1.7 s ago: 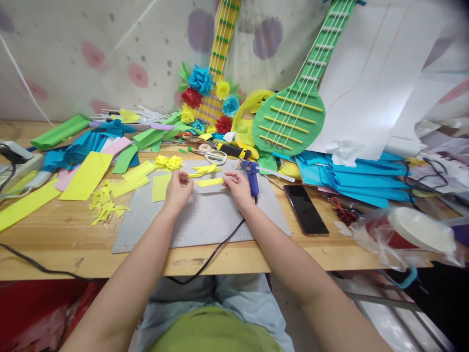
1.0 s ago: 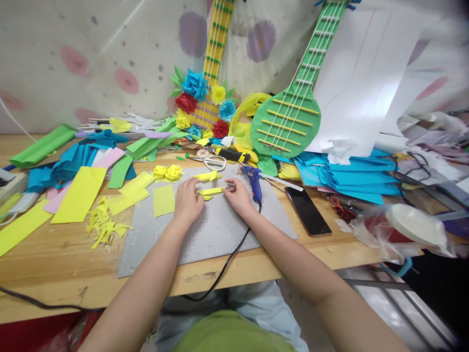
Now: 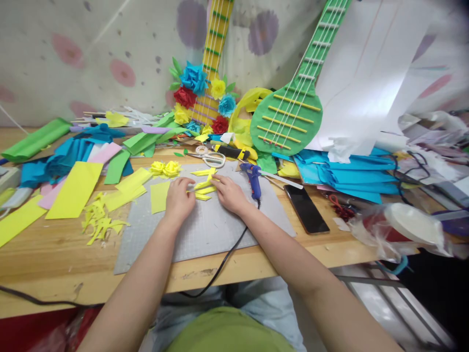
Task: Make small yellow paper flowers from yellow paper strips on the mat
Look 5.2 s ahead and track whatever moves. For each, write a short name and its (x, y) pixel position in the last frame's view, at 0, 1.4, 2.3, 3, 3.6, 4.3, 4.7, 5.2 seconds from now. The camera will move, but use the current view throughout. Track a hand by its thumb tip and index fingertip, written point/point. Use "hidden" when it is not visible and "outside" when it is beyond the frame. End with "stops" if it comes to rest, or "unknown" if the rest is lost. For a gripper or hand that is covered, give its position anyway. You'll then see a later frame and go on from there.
folded yellow paper strip: (205, 192) (208, 195) (226, 182) (214, 194) (213, 195) (215, 197) (213, 198) (209, 198)
left hand: (189, 193)/(196, 184) (209, 187)/(204, 188) (205, 186)/(203, 184) (211, 184)/(207, 189) (215, 193)/(210, 190) (216, 195)/(211, 191) (212, 192)/(205, 187) (213, 188)/(210, 186)
right hand: (219, 190)/(209, 182) (214, 188)/(214, 190) (229, 182)/(232, 186) (218, 192)/(222, 195) (215, 194)/(219, 196) (215, 192)/(219, 194) (212, 192)/(216, 194) (211, 198)/(214, 199)

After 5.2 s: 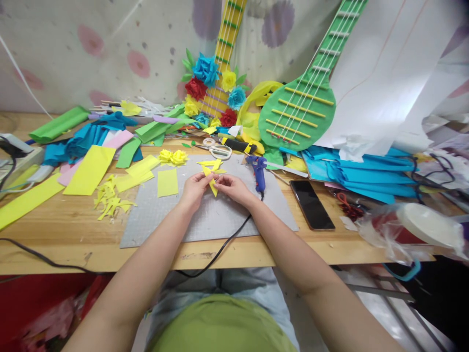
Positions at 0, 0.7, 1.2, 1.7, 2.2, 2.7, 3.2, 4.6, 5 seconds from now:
folded yellow paper strip: (213, 185) (211, 182) (216, 186) (223, 177) (226, 175) (227, 173) (228, 175) (221, 179) (229, 172)
left hand: (216, 174)/(214, 174) (205, 167)/(206, 169) (219, 175)/(207, 161) (225, 179)/(221, 175) (226, 181)/(223, 183) (227, 182)/(224, 186) (223, 183)/(222, 187) (206, 172)/(204, 176) (213, 179)/(210, 186)
right hand: (214, 185)/(217, 187) (212, 183)/(216, 188) (217, 173)/(216, 177) (222, 169)/(225, 174) (222, 171)/(226, 177) (217, 176)/(224, 180) (222, 171)/(228, 178) (222, 170)/(223, 180) (225, 168)/(226, 178)

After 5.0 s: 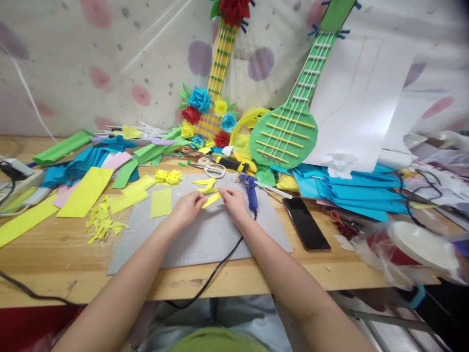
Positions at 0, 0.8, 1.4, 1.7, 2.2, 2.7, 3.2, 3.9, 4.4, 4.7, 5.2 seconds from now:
folded yellow paper strip: (211, 199) (174, 194) (170, 199) stops
folded yellow paper strip: (208, 189) (208, 189) (203, 188) (210, 189) (213, 202) (207, 202) (207, 204) (213, 202) (213, 198) (210, 199) (209, 202)
left hand: (206, 199)/(203, 206) (168, 200)/(166, 193) (195, 188)/(195, 183) (204, 192)/(201, 186) (197, 196)/(194, 194) (201, 202)/(198, 195) (205, 198)/(204, 200) (210, 197)/(205, 197) (216, 202)/(211, 200) (213, 196)/(209, 192) (213, 197)/(215, 194)
right hand: (218, 188)/(219, 197) (217, 188)/(217, 190) (212, 189)/(206, 189) (219, 188)/(217, 186) (218, 192)/(219, 186) (214, 196)/(219, 188) (213, 195)/(217, 185) (219, 197)/(221, 186) stops

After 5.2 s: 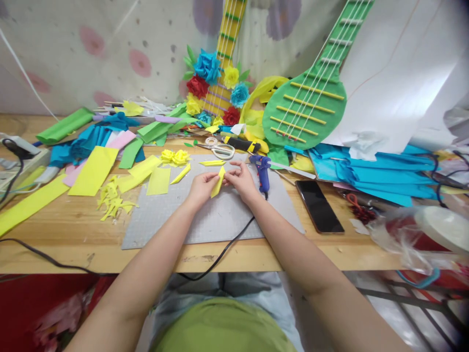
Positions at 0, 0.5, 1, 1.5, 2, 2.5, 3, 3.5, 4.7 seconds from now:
folded yellow paper strip: (218, 182) (218, 184) (221, 176) (221, 176) (218, 179) (220, 174) (219, 174) (217, 173) (216, 171)
left hand: (223, 177)/(225, 174) (222, 179)/(217, 169) (224, 180)/(225, 187) (222, 177)/(224, 186) (219, 176)/(217, 177) (227, 182)/(223, 177) (220, 181)/(214, 170) (215, 180)/(215, 177) (214, 176)/(211, 175)
right hand: (224, 175)/(231, 165) (221, 173)/(226, 166) (225, 171)/(230, 164) (222, 174)/(227, 168) (219, 177)/(224, 172) (224, 168)/(225, 175) (223, 173)/(225, 176) (223, 174)/(225, 176) (219, 176)/(221, 176)

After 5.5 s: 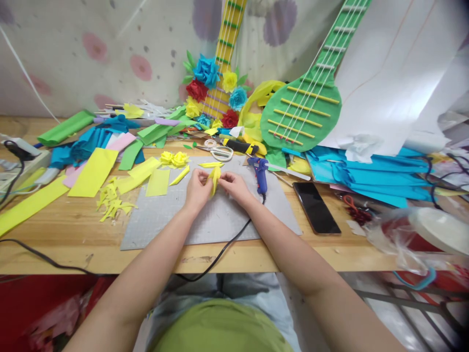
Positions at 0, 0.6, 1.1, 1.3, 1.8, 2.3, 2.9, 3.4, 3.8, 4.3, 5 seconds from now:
left hand: (213, 180)/(207, 176) (215, 178)/(209, 174) (215, 178)/(209, 172) (215, 178)/(208, 172) (215, 175)/(208, 172) (219, 176)/(217, 182) (214, 183)/(216, 192) (219, 185)/(218, 192) stops
right hand: (218, 180)/(219, 182) (219, 179)/(220, 181) (219, 179)/(221, 180) (218, 178)/(220, 180) (217, 175)/(219, 177) (218, 171)/(220, 175) (214, 173)/(218, 179) (212, 175)/(216, 180) (216, 172)/(221, 177) (216, 177)/(220, 180) (218, 172)/(219, 181)

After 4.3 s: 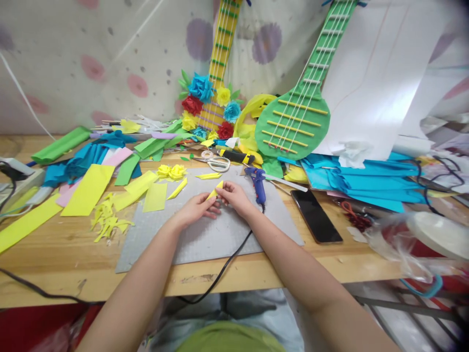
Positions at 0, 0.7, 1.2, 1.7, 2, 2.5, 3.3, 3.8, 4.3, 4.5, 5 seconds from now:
folded yellow paper strip: (215, 192) (219, 189) (218, 195) (218, 187) (220, 187) (216, 190) (214, 189) (193, 186) (192, 188) (188, 190) (182, 192)
folded yellow paper strip: (209, 176) (209, 176) (209, 176) (209, 176) (209, 176) (209, 176) (209, 176) (209, 176) (204, 176) (206, 175) (213, 186)
left hand: (219, 197)/(219, 201) (221, 193)/(218, 201) (222, 196)/(218, 205) (216, 192)/(215, 198) (217, 192)/(214, 200) (205, 183)/(207, 191) (213, 194)/(213, 189) (187, 189)/(190, 186) (188, 184)/(192, 180) (195, 183)/(197, 184) (213, 184)/(212, 182)
right hand: (214, 189)/(219, 192) (217, 184)/(218, 193) (222, 180)/(219, 189) (221, 182)/(224, 189) (215, 185)/(220, 191) (214, 186)/(220, 192) (219, 181)/(224, 187) (225, 180)/(227, 186) (213, 180)/(207, 175) (214, 174)/(208, 172) (214, 188)/(215, 181)

